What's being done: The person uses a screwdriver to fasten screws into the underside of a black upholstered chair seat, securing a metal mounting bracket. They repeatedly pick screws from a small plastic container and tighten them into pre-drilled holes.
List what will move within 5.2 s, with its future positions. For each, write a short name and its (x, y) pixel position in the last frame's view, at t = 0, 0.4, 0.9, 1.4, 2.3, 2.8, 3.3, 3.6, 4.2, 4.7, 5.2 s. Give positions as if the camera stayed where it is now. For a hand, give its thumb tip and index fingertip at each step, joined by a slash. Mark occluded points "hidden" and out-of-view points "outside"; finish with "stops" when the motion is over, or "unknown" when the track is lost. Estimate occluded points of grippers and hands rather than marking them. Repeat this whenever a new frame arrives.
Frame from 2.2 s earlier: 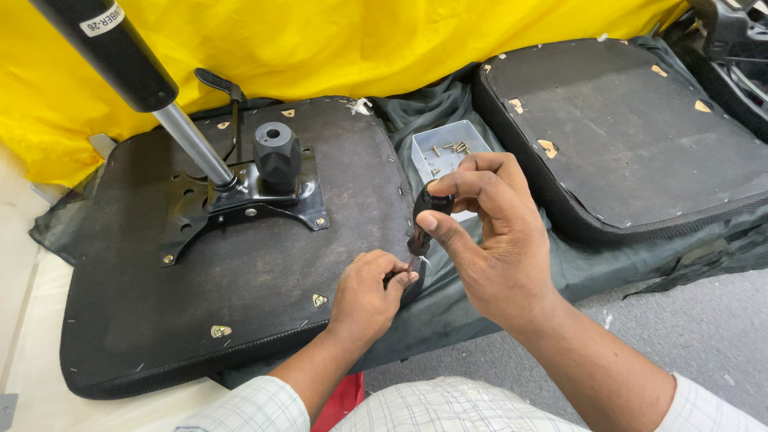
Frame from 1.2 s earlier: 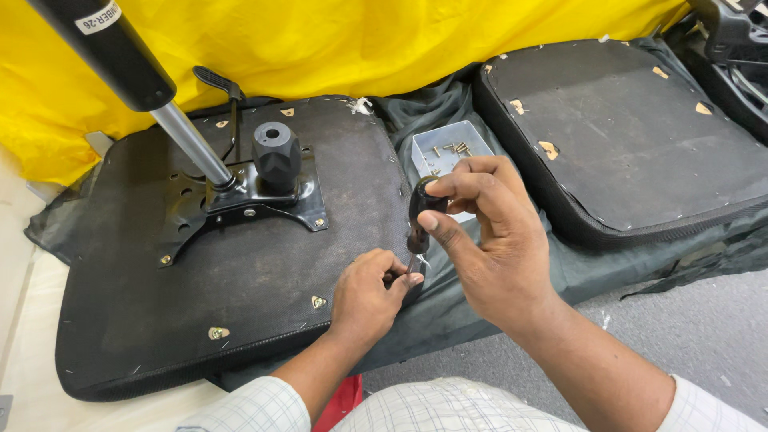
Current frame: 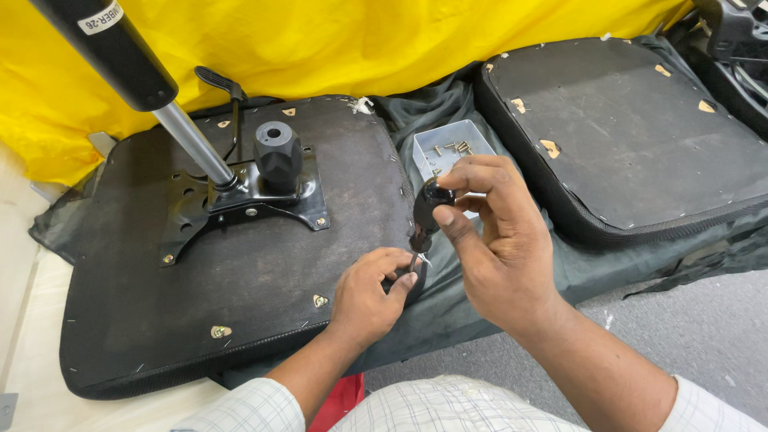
right hand: (436, 216)/(443, 187) (426, 224)/(435, 193) (427, 224)/(436, 194) (422, 228)/(439, 196) (442, 214)/(445, 184) (445, 214)/(447, 180) (444, 215)/(436, 181) (432, 214)/(439, 182) (440, 211)/(439, 175) (426, 214)/(434, 178) (438, 211)/(434, 176)

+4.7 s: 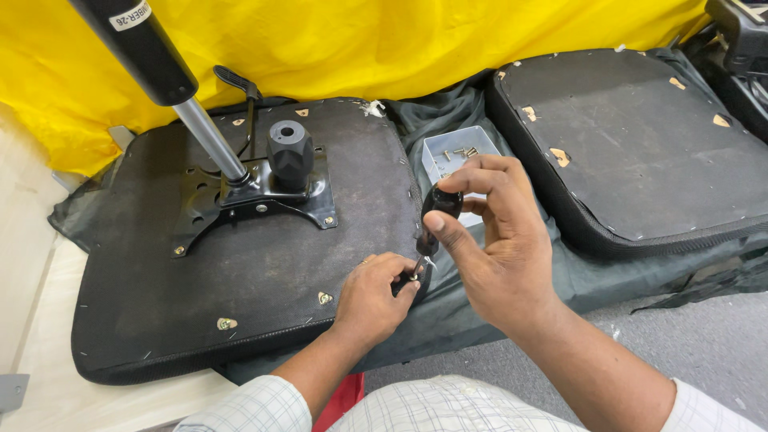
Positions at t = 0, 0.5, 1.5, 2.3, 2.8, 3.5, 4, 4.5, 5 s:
left hand: (416, 284)/(417, 274) (416, 284)/(416, 273) (417, 283)/(417, 270) (417, 284)/(417, 258) (415, 279)/(419, 263) stops
right hand: (435, 216)/(444, 181) (447, 213)/(444, 179) (438, 216)/(448, 182) (440, 216)/(447, 181) (451, 218)/(444, 189) (458, 218)/(455, 187) (451, 224)/(460, 193) (444, 230)/(461, 197) (445, 233)/(464, 197)

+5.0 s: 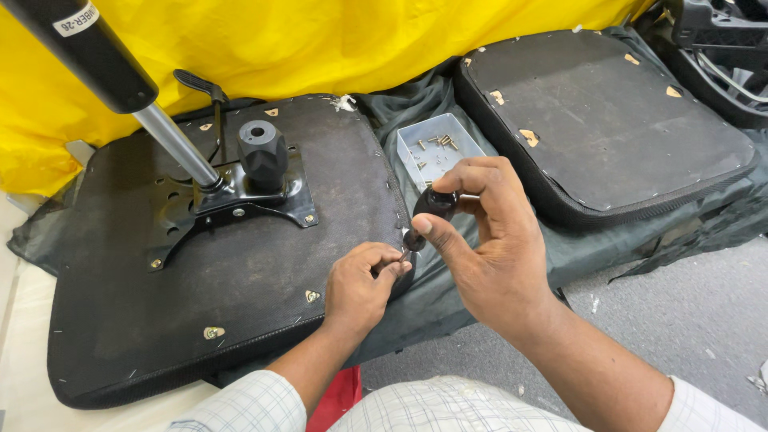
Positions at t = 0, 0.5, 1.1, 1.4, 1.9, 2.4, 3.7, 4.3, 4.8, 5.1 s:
left hand: (404, 263)/(399, 260) (402, 262)/(400, 256) (407, 268)/(403, 261) (404, 273)/(402, 263) (410, 272)/(396, 267) (406, 269)/(400, 264) (417, 273)/(393, 269) (409, 274)/(394, 269) (406, 274)/(397, 269) (414, 275)/(393, 276)
right hand: (421, 221)/(436, 184) (425, 218)/(436, 178) (417, 219)/(421, 181) (430, 210)/(427, 177) (424, 217)/(427, 187) (419, 215)/(423, 183) (439, 210)/(443, 176) (421, 218)/(432, 181) (422, 222)/(435, 178) (427, 221)/(441, 173)

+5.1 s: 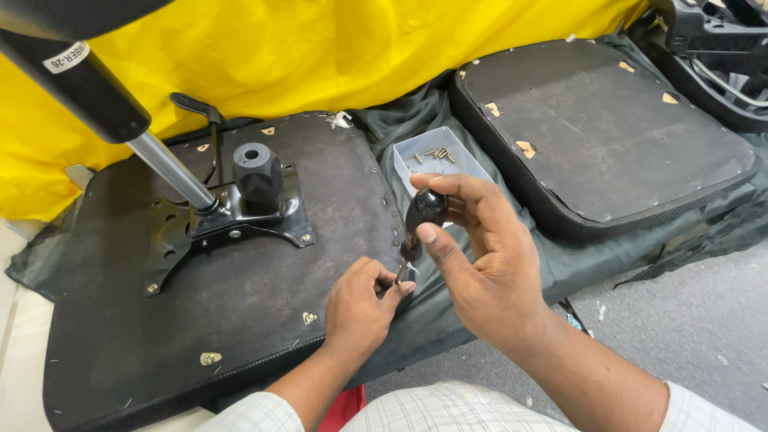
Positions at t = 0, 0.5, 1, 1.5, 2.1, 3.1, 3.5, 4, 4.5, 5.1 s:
black-handled screwdriver: (413, 240) (416, 239) (446, 243) (427, 258) (399, 281) (398, 289) (403, 286) (409, 282) stops
left hand: (412, 287)/(391, 288) (405, 288)/(399, 268) (409, 284)/(388, 282) (394, 290)/(391, 261) (380, 296)/(386, 262) (373, 292)/(382, 258) stops
right hand: (419, 237)/(432, 189) (431, 227)/(443, 180) (471, 214)/(469, 177) (407, 258)/(411, 254) (389, 287)/(396, 278) (398, 292)/(388, 282) (397, 284)/(400, 281) (397, 285)/(398, 281) (396, 290)/(395, 277) (393, 291)/(404, 274)

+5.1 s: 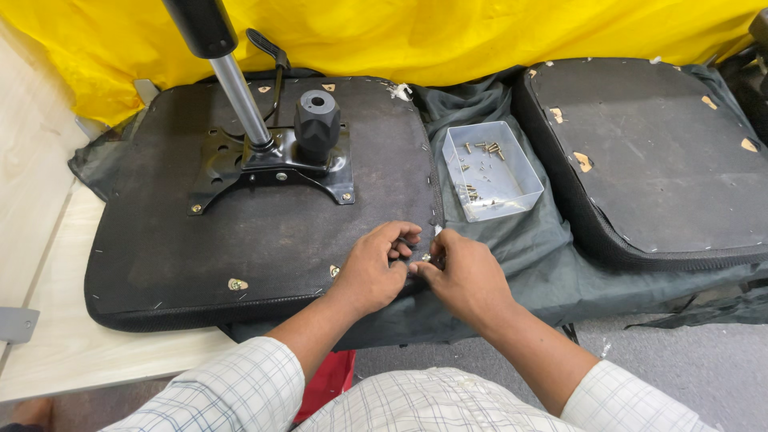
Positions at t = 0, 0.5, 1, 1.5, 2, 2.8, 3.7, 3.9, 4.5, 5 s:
black-handled screwdriver: (439, 260) (443, 259) (445, 265) (458, 250) (509, 277) (447, 261) (387, 218) (385, 218) (349, 233) (348, 231)
small metal screw: (424, 259) (419, 264) (437, 243) (454, 223) (471, 203) hidden hidden hidden hidden hidden
small metal screw: (334, 270) (334, 270) (334, 270) (334, 270) (334, 270) (334, 270) (344, 276) (345, 274) (343, 277) (316, 293)
left hand: (402, 265)/(417, 234) (402, 263)/(417, 235) (421, 266)/(428, 239) (425, 250)/(427, 235) (452, 209)/(449, 205) (425, 259)/(432, 268) (360, 279)/(351, 267) (357, 275)/(349, 268) (352, 277)/(350, 258) (339, 233)/(347, 193)
right hand: (420, 267)/(434, 254) (422, 265)/(432, 256) (432, 267)/(425, 255) (436, 247)/(435, 237) (477, 202)/(480, 212) (457, 176)/(460, 194) (394, 187)/(424, 155) (389, 192)/(418, 158) (343, 222)/(357, 180) (339, 216)/(347, 178)

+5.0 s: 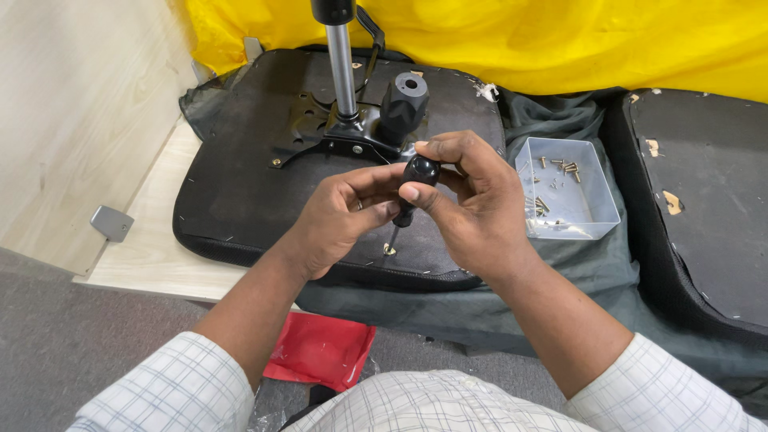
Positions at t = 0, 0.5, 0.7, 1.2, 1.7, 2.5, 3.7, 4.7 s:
left hand: (394, 210)/(410, 174) (402, 209)/(417, 185) (401, 212)/(406, 189) (410, 259)/(396, 232) (385, 254)/(385, 244) (394, 253)/(386, 246) stops
right hand: (404, 192)/(420, 157) (404, 193)/(409, 154) (407, 191)/(399, 154) (387, 207)/(387, 156) (403, 180)/(411, 153) (418, 172)/(432, 146) (432, 172)/(437, 144) (418, 180)/(429, 144)

